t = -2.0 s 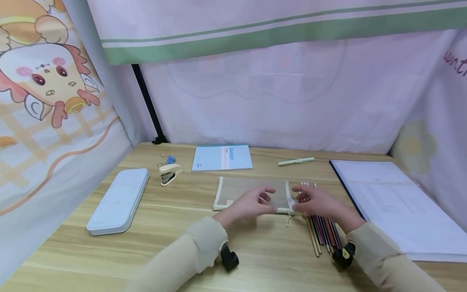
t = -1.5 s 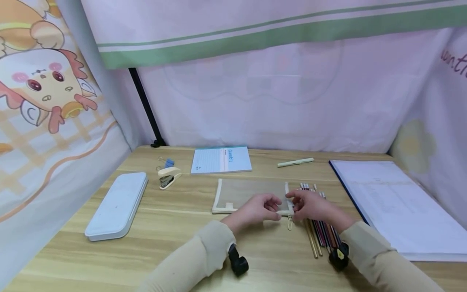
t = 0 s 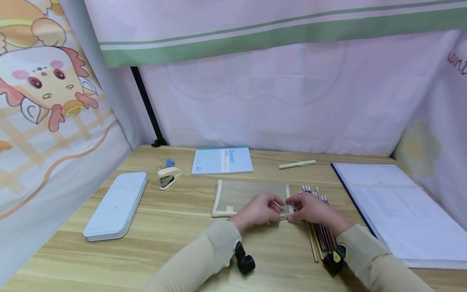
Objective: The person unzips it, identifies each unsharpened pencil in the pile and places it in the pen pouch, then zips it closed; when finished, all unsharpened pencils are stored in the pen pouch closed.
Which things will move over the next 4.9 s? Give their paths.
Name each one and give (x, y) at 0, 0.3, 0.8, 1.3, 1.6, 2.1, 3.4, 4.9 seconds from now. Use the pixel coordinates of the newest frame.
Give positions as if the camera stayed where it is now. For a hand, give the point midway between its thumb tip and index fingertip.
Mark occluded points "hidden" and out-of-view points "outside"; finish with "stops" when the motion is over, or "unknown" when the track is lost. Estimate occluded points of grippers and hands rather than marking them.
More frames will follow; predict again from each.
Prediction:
left hand: (278, 213) (273, 213) (249, 211) (210, 208) (200, 213) (228, 195) (248, 210) (240, 201)
right hand: (282, 210) (283, 209) (284, 209) (286, 210) (284, 210) (285, 210) (284, 205) (319, 210)

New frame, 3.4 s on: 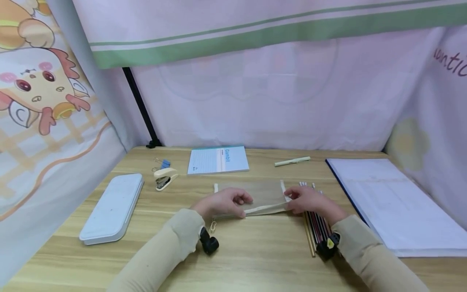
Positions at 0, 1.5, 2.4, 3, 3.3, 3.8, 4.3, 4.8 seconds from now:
pale beige unsharpened pencil: hidden hidden (307, 196) (262, 191) (257, 192) hidden hidden hidden
left hand: (245, 208) (237, 200) (238, 199) (241, 198) (243, 194) stops
right hand: (281, 201) (315, 206) (304, 190) (257, 190) (250, 195) (268, 192) (298, 203) (298, 205)

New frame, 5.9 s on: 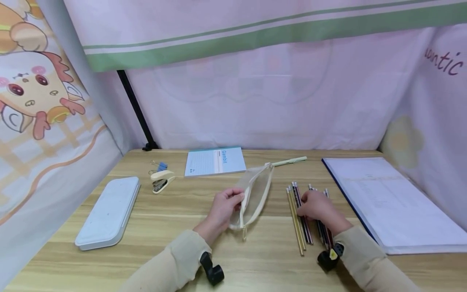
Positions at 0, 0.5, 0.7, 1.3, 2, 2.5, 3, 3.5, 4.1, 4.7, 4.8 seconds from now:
translucent mesh zipper pen pouch: (252, 196) (252, 196) (253, 197) (255, 199) (257, 201) (256, 200) (254, 201) (254, 200) (258, 203) stops
red striped unsharpened pencil: (301, 214) (302, 214) (303, 214) (276, 190) (262, 194) (258, 194) (256, 195) (256, 194) (261, 198) hidden hidden
black unsharpened pencil: hidden hidden (303, 214) (303, 214) (303, 214) (303, 214) (303, 214) (303, 211) (275, 195) (260, 195) (259, 195)
left hand: (242, 194) (243, 194) (242, 194) (247, 196) (251, 196) (247, 196) (245, 196) (245, 196) (251, 198) stops
right hand: (297, 207) (296, 211) (297, 208) (272, 187) (253, 198) (281, 189) (294, 201) (297, 200) (273, 188) (261, 195) (267, 193)

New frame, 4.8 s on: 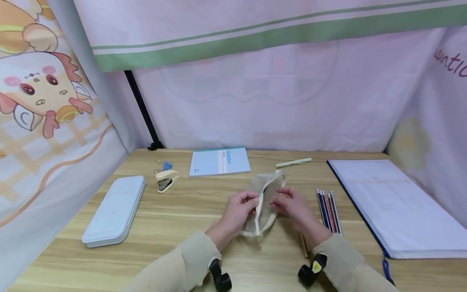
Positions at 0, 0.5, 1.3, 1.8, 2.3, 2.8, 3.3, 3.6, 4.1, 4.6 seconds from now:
gold unsharpened pencil: (301, 226) (301, 226) (307, 222) (296, 201) (274, 199) hidden hidden hidden hidden hidden
gold unsharpened pencil: (304, 222) (304, 222) (304, 222) (304, 222) (304, 222) (304, 222) (304, 222) (305, 222) (298, 207) (280, 205)
right hand: (272, 194) (293, 204) (295, 210) (291, 189) (265, 197) (281, 194) (292, 205) (293, 207) (293, 195) (274, 198)

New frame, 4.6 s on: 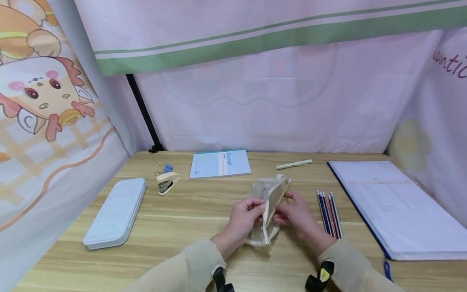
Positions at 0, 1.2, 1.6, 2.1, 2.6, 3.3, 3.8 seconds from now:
translucent mesh zipper pen pouch: (267, 210) (270, 201) (267, 199) (283, 205) (283, 205) (277, 201) (269, 202)
left hand: (263, 204) (268, 196) (267, 218) (263, 236) (258, 233) (241, 221) (226, 218)
right hand: (274, 199) (269, 228) (269, 227) (265, 234) (282, 222) (295, 209) (309, 210)

